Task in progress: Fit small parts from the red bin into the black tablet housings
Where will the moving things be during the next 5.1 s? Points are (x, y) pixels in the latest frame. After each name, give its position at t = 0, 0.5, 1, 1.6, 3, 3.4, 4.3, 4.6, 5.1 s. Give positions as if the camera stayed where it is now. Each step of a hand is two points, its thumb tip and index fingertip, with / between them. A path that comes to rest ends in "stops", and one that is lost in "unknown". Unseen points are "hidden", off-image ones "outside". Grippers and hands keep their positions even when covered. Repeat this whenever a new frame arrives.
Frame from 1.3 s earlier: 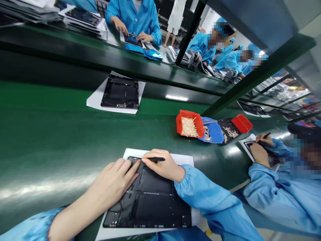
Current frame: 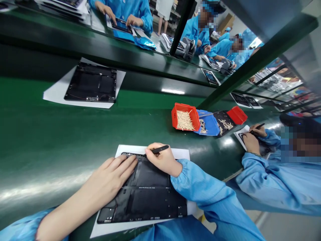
black tweezers: (157, 150) (157, 149) (156, 152) (152, 161) (161, 152) (162, 150) (161, 151) (161, 153) (164, 155)
left hand: (122, 172)/(136, 162) (127, 171)/(137, 159) (128, 170)/(139, 158) (129, 169)/(138, 157) (132, 168)/(142, 157) stops
right hand: (146, 150)/(145, 154) (146, 150)/(143, 152) (146, 152)/(143, 154) (143, 157)/(141, 158) (149, 151)/(150, 157) (151, 151)/(148, 153) (151, 151)/(148, 153) (151, 152)/(148, 155) (153, 154)/(151, 157)

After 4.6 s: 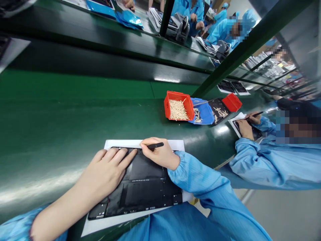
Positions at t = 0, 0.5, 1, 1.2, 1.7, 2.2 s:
black tweezers: (153, 146) (156, 148) (155, 152) (154, 153) (153, 153) (143, 155)
left hand: (122, 162)/(136, 150) (122, 163)/(135, 150) (122, 163)/(135, 150) (121, 163)/(131, 152) (124, 159)/(128, 146) (125, 152)/(128, 148)
right hand: (142, 145)/(140, 148) (145, 148)/(143, 151) (143, 149)/(141, 152) (144, 149)/(142, 152) (139, 153)/(136, 154) (131, 154)/(128, 154)

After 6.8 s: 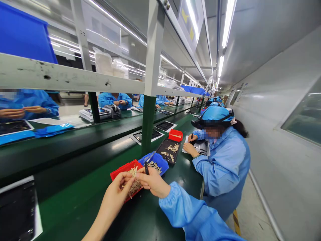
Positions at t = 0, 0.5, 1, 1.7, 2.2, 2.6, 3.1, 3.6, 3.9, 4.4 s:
black tweezers: (146, 169) (144, 175) (144, 176) (142, 182) (145, 174) (140, 184) (144, 176) (154, 172) (147, 184) (146, 187)
left hand: (136, 176)/(133, 176) (134, 181)/(134, 176) (132, 179)/(132, 179) (134, 181)/(133, 185) (139, 185)/(136, 195) (136, 179)/(134, 185) (130, 178)/(128, 183) (117, 201)/(124, 189) (102, 226)/(119, 209) (106, 224)/(121, 208)
right hand: (135, 175)/(137, 177) (137, 177)/(138, 183) (137, 178)/(142, 184) (137, 183)/(139, 188) (139, 176)/(139, 180) (137, 183)/(135, 182) (142, 177)/(139, 176) (153, 161)/(144, 167) (132, 187)/(133, 193) (130, 191)/(132, 197)

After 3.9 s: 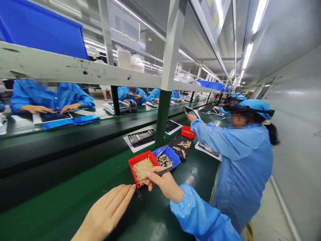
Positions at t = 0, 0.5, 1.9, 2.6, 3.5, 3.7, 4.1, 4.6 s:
black tweezers: (160, 173) (159, 175) (166, 176) (168, 171) (127, 210) (107, 230) outside outside
black tablet housing on white sheet: (142, 138) (142, 138) (142, 138) (129, 144) outside outside outside outside
small black flex cable part: hidden hidden (148, 185) (153, 175) (110, 240) hidden hidden hidden
left hand: (123, 201)/(136, 190) (126, 200)/(138, 190) (133, 178)/(135, 173) (128, 156)/(128, 153) unknown
right hand: (147, 173)/(147, 179) (145, 177)/(147, 182) (154, 172)/(153, 178) (157, 167)/(156, 172) (110, 230)/(116, 227) outside outside outside

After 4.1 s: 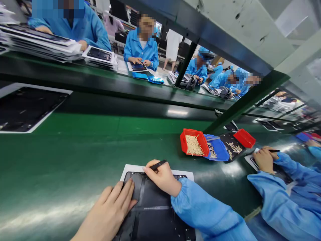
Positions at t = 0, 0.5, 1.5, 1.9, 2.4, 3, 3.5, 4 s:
left hand: (130, 200)/(135, 187) (135, 198)/(136, 181) (134, 191)/(138, 175) (135, 189)/(138, 174) (136, 192)/(142, 180) (138, 191)/(143, 178) (138, 189)/(145, 174) (139, 189)/(145, 174)
right hand: (144, 168)/(144, 173) (142, 172)/(141, 175) (142, 172)/(141, 175) (148, 165)/(148, 172) (150, 166)/(147, 170) (150, 165)/(147, 168) stops

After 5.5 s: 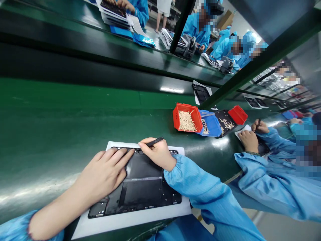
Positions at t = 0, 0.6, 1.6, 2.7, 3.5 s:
black tweezers: (152, 143) (152, 143) (156, 148) (149, 155) (143, 154)
left hand: (125, 165)/(134, 150) (125, 163)/(136, 150) (126, 163)/(136, 150) (125, 161)/(127, 146) (124, 150)/(129, 149)
right hand: (140, 144)/(138, 148) (141, 143)/(138, 147) (143, 146)/(143, 151) (137, 154)/(134, 155) (132, 153)/(129, 154)

